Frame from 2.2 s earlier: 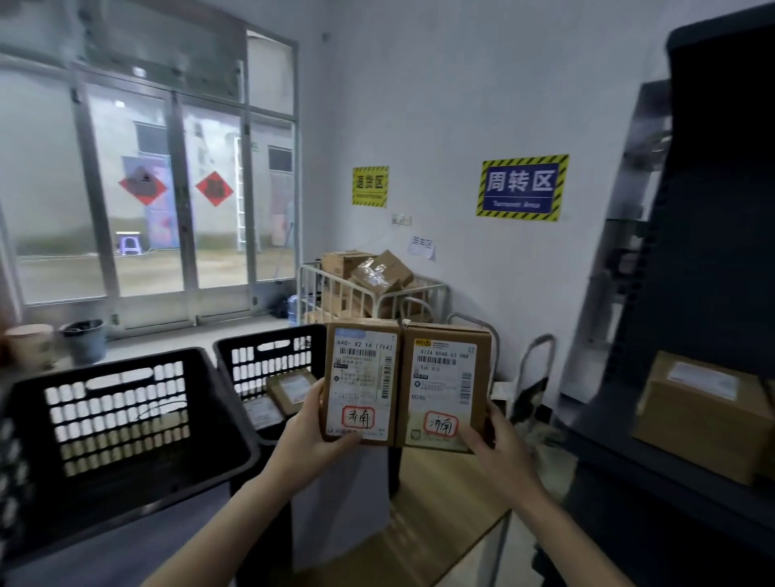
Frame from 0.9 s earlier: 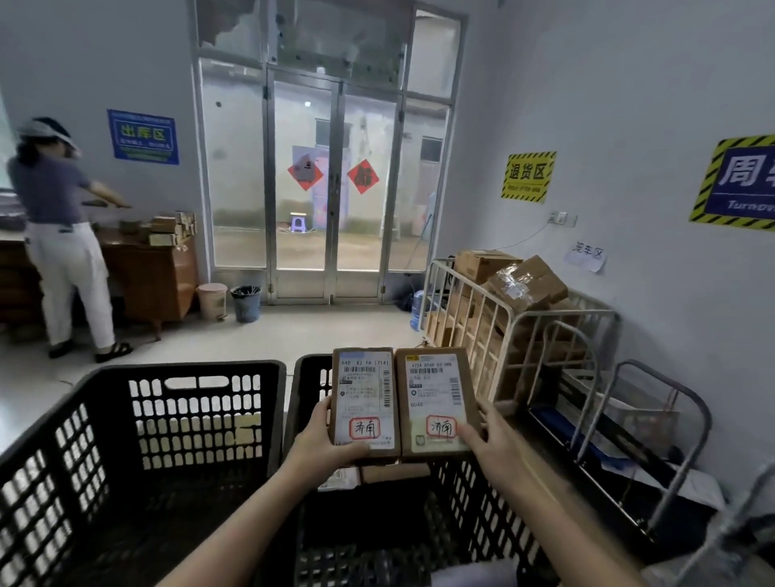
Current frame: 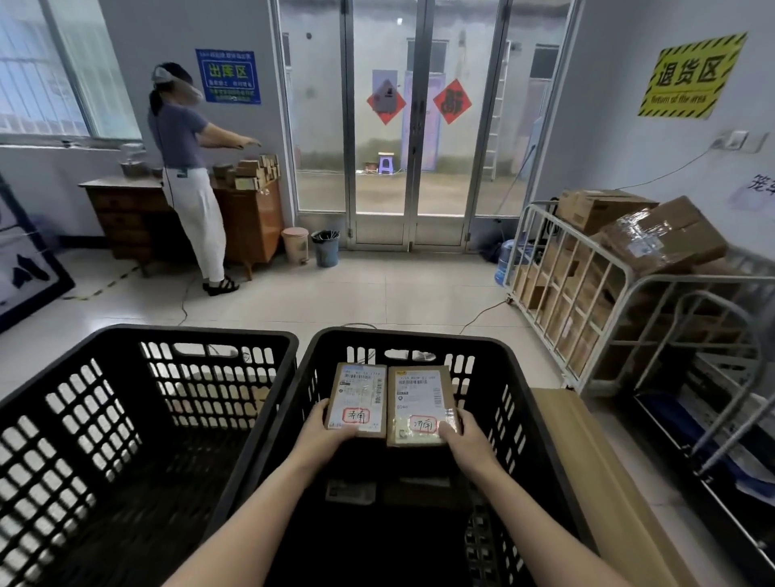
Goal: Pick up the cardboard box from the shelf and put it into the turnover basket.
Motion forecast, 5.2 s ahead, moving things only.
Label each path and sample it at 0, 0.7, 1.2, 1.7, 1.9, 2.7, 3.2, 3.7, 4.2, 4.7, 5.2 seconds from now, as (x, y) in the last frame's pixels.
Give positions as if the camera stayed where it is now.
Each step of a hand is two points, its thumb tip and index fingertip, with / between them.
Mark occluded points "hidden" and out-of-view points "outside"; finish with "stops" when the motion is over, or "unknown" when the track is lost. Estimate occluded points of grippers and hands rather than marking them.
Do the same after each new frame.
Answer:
left hand: (357, 433)/(341, 406) (357, 421)/(351, 395) (376, 416)/(373, 391) (376, 414)/(367, 385) (375, 429)/(364, 390) outside/(346, 502) outside unknown
right hand: (441, 422)/(443, 410) (440, 414)/(447, 401) (422, 418)/(423, 393) (425, 418)/(427, 395) (430, 440)/(433, 406) outside/(492, 545) unknown

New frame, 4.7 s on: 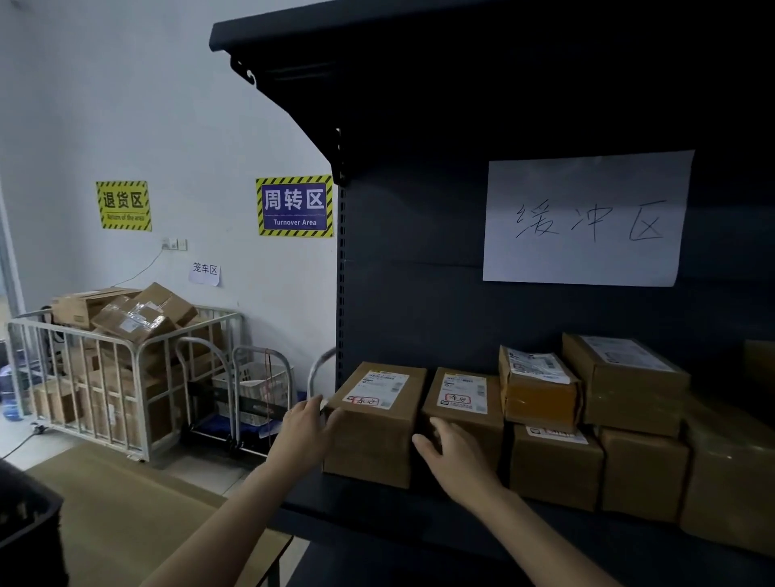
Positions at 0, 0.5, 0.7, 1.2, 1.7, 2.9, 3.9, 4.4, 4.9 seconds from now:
large cardboard box with white label: (374, 420) (375, 417) (368, 396) (344, 406) (337, 406) stops
medium cardboard box with white label: (464, 414) (464, 414) (464, 414) (464, 414) (464, 414) (463, 421) (457, 459) (459, 429) (460, 437)
left hand: (342, 406)/(328, 398) (343, 404)/(343, 406) (327, 432)/(327, 406) (308, 462)/(299, 426) (311, 477)/(284, 418) (448, 459)/(423, 394) (425, 434)/(412, 427) (440, 497)/(416, 429) (429, 496)/(411, 431)
right hand: (413, 431)/(428, 410) (399, 410)/(401, 428) (378, 439)/(391, 422) (352, 467)/(375, 430) (363, 472)/(396, 417) (487, 458)/(505, 418) (491, 445)/(499, 451) (483, 504)/(492, 452) (479, 512)/(492, 453)

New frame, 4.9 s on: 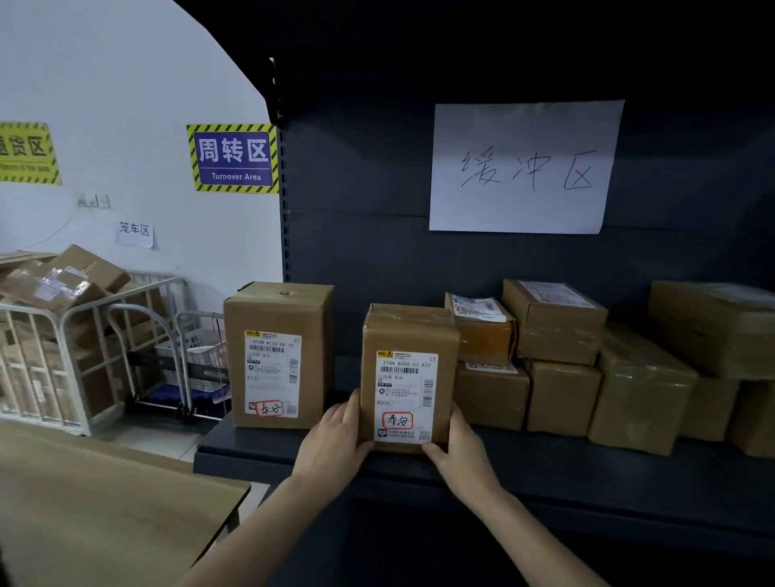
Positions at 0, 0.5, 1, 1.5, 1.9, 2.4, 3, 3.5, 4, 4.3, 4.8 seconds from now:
large cardboard box with white label: (279, 356) (279, 356) (283, 358) (290, 354) (292, 349) (267, 359) outside hidden hidden hidden hidden
medium cardboard box with white label: (407, 379) (383, 367) (380, 360) (381, 359) (385, 352) (375, 355) (180, 399) outside hidden hidden hidden
left hand: (376, 432)/(358, 375) (304, 426)/(288, 405) (262, 419)/(234, 375) (275, 417)/(253, 379) (280, 413)/(264, 383) (264, 438)/(238, 401) outside unknown
right hand: (422, 441)/(435, 390) (396, 420)/(412, 379) (383, 416)/(406, 366) (380, 413)/(399, 366) (394, 380)/(407, 349) (390, 389)/(399, 351) (205, 446)/(211, 404) outside unknown

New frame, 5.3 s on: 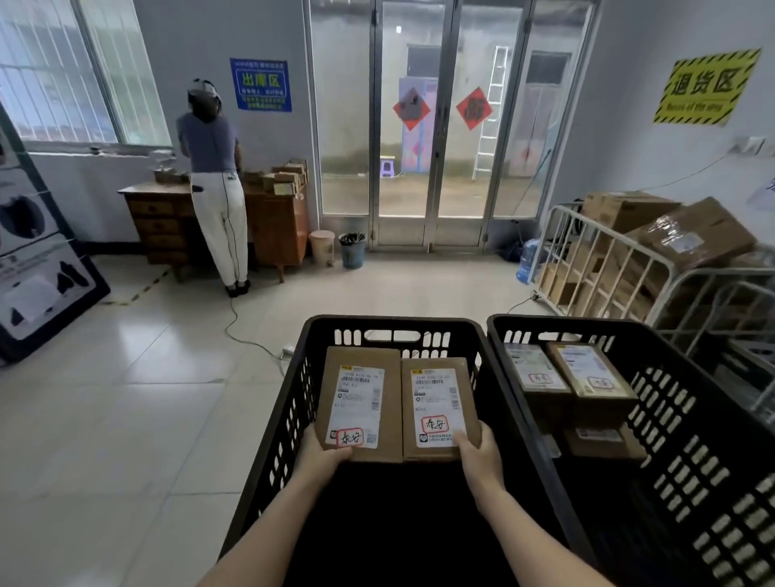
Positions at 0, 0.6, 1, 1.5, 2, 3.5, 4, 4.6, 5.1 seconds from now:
large cardboard box with white label: (360, 403) (357, 420) (356, 420) (356, 417) (356, 418) (352, 453) (352, 453) hidden hidden
medium cardboard box with white label: (438, 409) (422, 421) (421, 419) (420, 417) (420, 416) (426, 452) (426, 452) hidden hidden
left hand: (348, 459)/(334, 431) (354, 463)/(336, 442) (352, 455)/(325, 431) (357, 458)/(351, 417) (362, 459)/(351, 416) outside/(439, 567) outside unknown
right hand: (456, 429)/(466, 418) (439, 439)/(451, 432) (435, 441)/(451, 427) (418, 453)/(415, 423) (418, 453)/(415, 424) outside unknown

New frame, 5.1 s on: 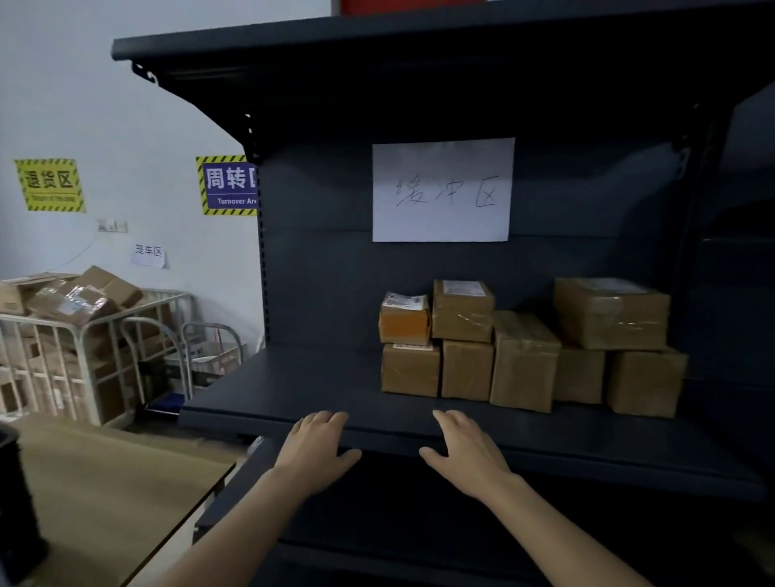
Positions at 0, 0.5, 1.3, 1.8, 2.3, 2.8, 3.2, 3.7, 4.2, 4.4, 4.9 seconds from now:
small orange-taped cardboard box: (404, 318) (404, 318) (411, 326) (407, 320) (397, 299) (391, 308) (373, 322) (334, 341) (279, 353) (229, 368) (18, 446)
cardboard box with yellow-cornered label: (463, 310) (463, 310) (462, 311) (458, 303) (453, 287) (453, 298) (439, 311) (405, 328) (355, 335) (312, 347) (144, 404)
left hand: (362, 443)/(348, 403) (391, 400)/(378, 368) (392, 298)/(375, 294) (389, 301)/(390, 306) (387, 306)/(384, 292) (383, 323)/(378, 304) (366, 340)/(360, 318) (337, 365)/(326, 339) (275, 383)/(267, 354) (217, 405)/(209, 371) outside
right hand: (419, 442)/(433, 401) (452, 404)/(466, 370) (484, 291)/(505, 287) (472, 289)/(471, 292) (471, 304)/(475, 290) (469, 317)/(476, 300) (457, 331)/(465, 313) (425, 346)/(433, 327) (376, 357)/(384, 336) (334, 370)/(339, 348) (156, 435)/(176, 398)

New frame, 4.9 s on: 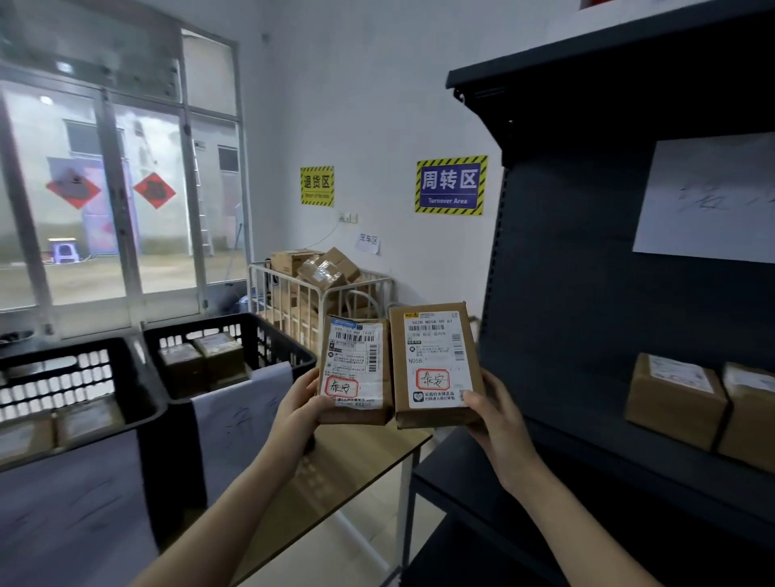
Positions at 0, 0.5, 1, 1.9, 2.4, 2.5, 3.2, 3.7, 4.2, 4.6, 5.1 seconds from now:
small orange-taped cardboard box: (355, 369) (140, 408) outside outside outside outside (8, 410) stops
cardboard box with yellow-cornered label: (435, 364) (250, 386) (80, 396) (56, 353) (59, 371) (58, 373) (70, 386) (73, 390) (72, 385) stops
left hand: (344, 399)/(342, 367) (113, 451)/(124, 405) outside outside outside outside outside outside (11, 411)/outside (4, 419)/(14, 397) (4, 419)/(18, 397)
right hand: (457, 392)/(466, 367) (278, 412)/(285, 386) (113, 417)/(129, 387) (82, 358)/(90, 347) (71, 380)/(81, 364) (72, 380)/(78, 366) (82, 388)/(87, 385) (87, 393)/(89, 388) (79, 389)/(86, 377) (72, 403)/(59, 389) (69, 401)/(56, 387)

